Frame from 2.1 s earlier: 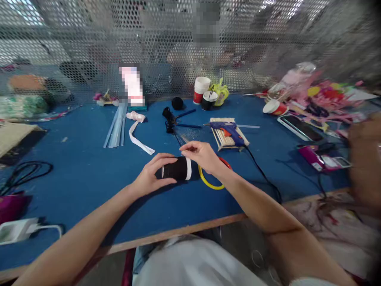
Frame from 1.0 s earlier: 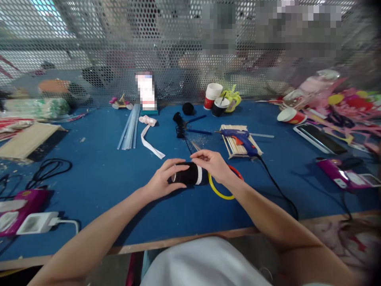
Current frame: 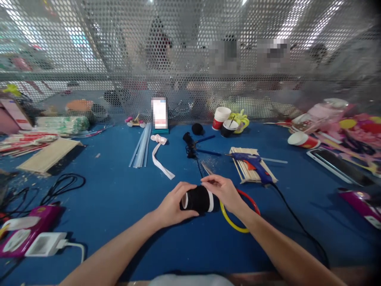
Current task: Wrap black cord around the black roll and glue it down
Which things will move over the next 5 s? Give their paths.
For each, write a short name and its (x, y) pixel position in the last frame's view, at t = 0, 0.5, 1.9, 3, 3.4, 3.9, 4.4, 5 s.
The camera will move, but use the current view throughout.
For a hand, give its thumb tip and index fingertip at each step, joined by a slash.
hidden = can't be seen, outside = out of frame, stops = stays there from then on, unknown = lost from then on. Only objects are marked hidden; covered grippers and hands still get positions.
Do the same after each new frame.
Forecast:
black yarn-wrapped roll with white rim: (199, 199) (198, 199) (206, 226) (187, 189) stops
blue hot glue gun: (252, 162) (252, 162) (252, 162) (259, 152) (231, 173) (225, 189) stops
black cord: (199, 169) (201, 173) (190, 165) (195, 168) stops
left hand: (198, 217)/(198, 187) (197, 207)/(195, 185) (204, 241)/(211, 210) (187, 198)/(188, 179) (184, 198)/(185, 178) (185, 197)/(186, 178) (186, 198)/(187, 179) (186, 199)/(188, 181)
right hand: (203, 184)/(201, 181) (205, 183)/(202, 179) (180, 144)/(182, 151) (261, 167)/(266, 158) (230, 185)/(225, 185) (229, 197)/(219, 196) (226, 198)/(220, 198) (225, 196)/(222, 197)

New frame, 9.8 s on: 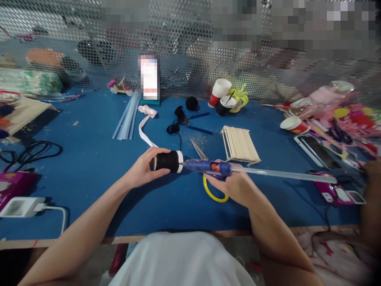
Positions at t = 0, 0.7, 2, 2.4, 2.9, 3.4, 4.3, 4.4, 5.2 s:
black yarn-wrapped roll with white rim: (168, 162) (172, 164) (177, 169) (182, 180) (178, 176) (181, 182) (186, 184) (186, 182) (185, 181)
blue hot glue gun: (211, 168) (222, 152) (241, 140) stops
black cord: (180, 140) (180, 140) (180, 140) (179, 147) (194, 156) (196, 158) (194, 159) (194, 158) (192, 154)
left hand: (168, 170)/(170, 153) (169, 174)/(174, 157) (171, 179)/(181, 165) (175, 189)/(187, 177) (176, 186)/(179, 160) (178, 192)/(182, 170) (181, 197)/(187, 173) (182, 196)/(187, 172) (181, 193)/(185, 169)
right hand: (213, 173)/(204, 173) (213, 163)/(217, 165) (221, 144)/(212, 149) (178, 166)/(174, 164) (197, 151)/(195, 152) (199, 148)/(202, 153) (191, 154)/(195, 161) stops

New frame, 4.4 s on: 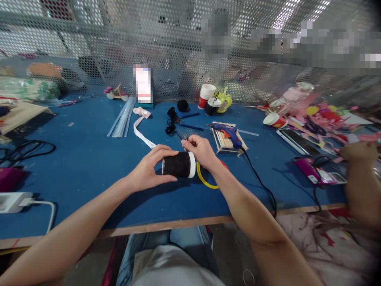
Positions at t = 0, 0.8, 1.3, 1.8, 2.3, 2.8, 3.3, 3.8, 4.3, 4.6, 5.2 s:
black yarn-wrapped roll with white rim: (179, 164) (177, 162) (170, 150) (168, 151) (171, 153) (168, 155) (170, 160) (175, 171) (168, 154) (167, 152) (164, 153)
blue hot glue gun: (228, 131) (228, 131) (228, 131) (228, 131) (228, 131) (228, 131) (228, 131) (228, 131) (227, 129) (233, 125) (204, 141)
black cord: (186, 149) (185, 144) (182, 139) (178, 142) (178, 143) (178, 145) (174, 140) (171, 140) stops
left hand: (175, 178)/(179, 154) (174, 175)/(177, 150) (169, 163)/(166, 141) (167, 161)/(167, 142) (167, 162)/(170, 145) (169, 160)/(167, 144) (173, 167)/(172, 150) (176, 178)/(180, 158) (170, 163)/(168, 143) (169, 161)/(166, 142) (166, 156)/(163, 146)
right hand: (182, 141)/(187, 148) (181, 143)/(188, 150) (185, 139)/(188, 141) (180, 147)/(179, 151) (182, 142)/(180, 150) (188, 136)/(183, 139) (191, 134)/(174, 142) (182, 139)/(176, 147) (229, 138)/(234, 138) (231, 136)/(239, 130) (197, 152)/(201, 156)

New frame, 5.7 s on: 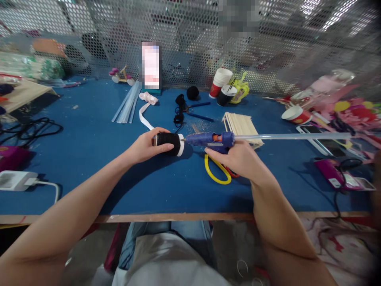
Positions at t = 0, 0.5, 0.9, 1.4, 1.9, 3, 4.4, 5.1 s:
left hand: (172, 147)/(170, 136) (172, 148)/(171, 135) (172, 147)/(170, 136) (172, 150)/(172, 135) (172, 152)/(173, 135) (173, 152)/(172, 135) (172, 155)/(178, 136) (172, 153)/(175, 134)

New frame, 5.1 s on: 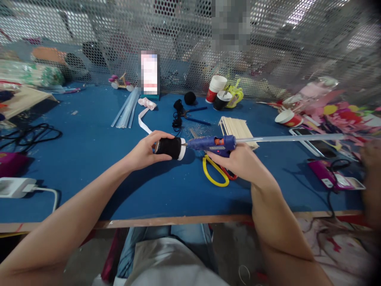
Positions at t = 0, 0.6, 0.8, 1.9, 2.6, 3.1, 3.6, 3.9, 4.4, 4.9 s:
black yarn-wrapped roll with white rim: (171, 148) (170, 146) (170, 146) (174, 150) (172, 149) (173, 150) (178, 156) (177, 157) (176, 154) (179, 161)
blue hot glue gun: (214, 145) (213, 146) (212, 147) (215, 141) (243, 117) (240, 126) (245, 128) stops
black cord: (178, 131) (178, 131) (178, 131) (178, 131) (178, 131) (178, 131) (178, 131) (179, 135) (191, 143) (192, 146)
left hand: (171, 157)/(174, 139) (172, 155)/(171, 137) (172, 153)/(171, 137) (172, 160)/(176, 140) (173, 159)/(175, 140) (173, 159)/(176, 140) (177, 169)/(183, 146) (177, 169)/(180, 135) (177, 164)/(176, 142) (179, 168)/(178, 151)
right hand: (212, 153)/(212, 157) (210, 155)/(215, 161) (210, 157)/(213, 162) (210, 149)/(215, 152) (236, 123)/(241, 128) (240, 128)/(246, 130) (185, 133)/(183, 153) (179, 143)/(175, 151) (192, 134)/(193, 137) (193, 132)/(196, 138)

